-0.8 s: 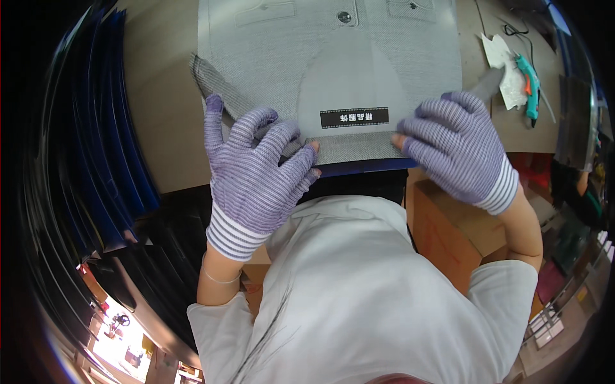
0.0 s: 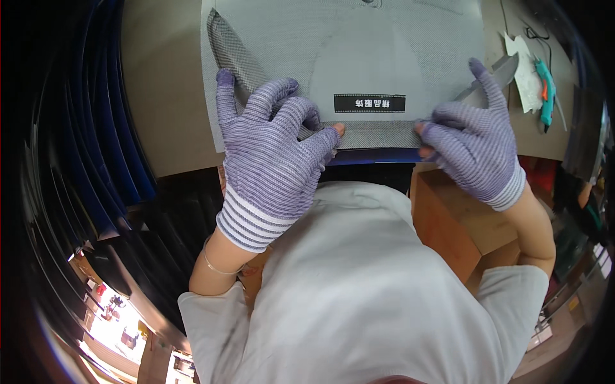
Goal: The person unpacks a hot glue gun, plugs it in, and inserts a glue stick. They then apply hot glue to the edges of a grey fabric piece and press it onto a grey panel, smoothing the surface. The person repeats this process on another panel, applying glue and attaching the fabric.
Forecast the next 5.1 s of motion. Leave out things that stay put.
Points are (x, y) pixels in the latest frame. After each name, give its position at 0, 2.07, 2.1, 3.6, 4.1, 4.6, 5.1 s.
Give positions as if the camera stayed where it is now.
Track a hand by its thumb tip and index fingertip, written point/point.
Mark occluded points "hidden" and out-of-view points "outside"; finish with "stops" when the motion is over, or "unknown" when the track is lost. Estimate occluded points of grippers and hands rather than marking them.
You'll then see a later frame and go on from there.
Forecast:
teal hot glue gun with glue stick: (546, 88) (550, 70) (550, 70) (553, 72) hidden (600, 170) (417, 109)
grey fabric collar strip: (377, 135) (356, 157) stops
left hand: (318, 148)/(335, 131) (197, 192)/(191, 169) (196, 191)/(190, 169) (208, 188)/(199, 165) (314, 220)/(362, 225) unknown
right hand: (428, 137)/(426, 137) (538, 62)/(538, 72) (538, 63)/(537, 73) (540, 70)/(545, 75) (592, 133)/(592, 127) (564, 134)/(587, 127) (408, 134)/(432, 89)

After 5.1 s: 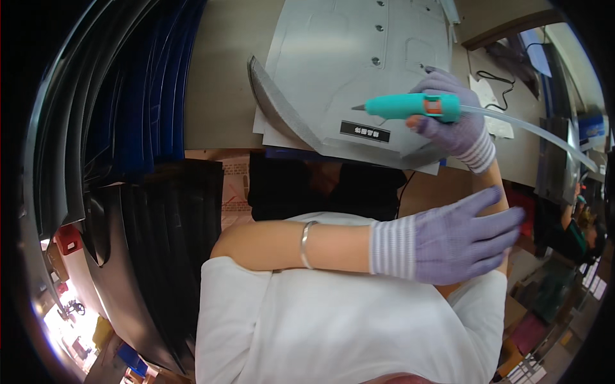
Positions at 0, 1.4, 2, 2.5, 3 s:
teal hot glue gun with glue stick: (411, 106) (488, 81) (495, 88) (488, 85) (517, 101)
left hand: (486, 255)/(505, 242) (351, 79)/(349, 72) (347, 75)/(352, 67) (336, 80)/(347, 76) (346, 78)/(351, 71)
right hand: (405, 126)/(419, 107) (483, 86)/(478, 82) (487, 89)/(482, 84) (478, 86)/(484, 90) (516, 101)/(507, 105)

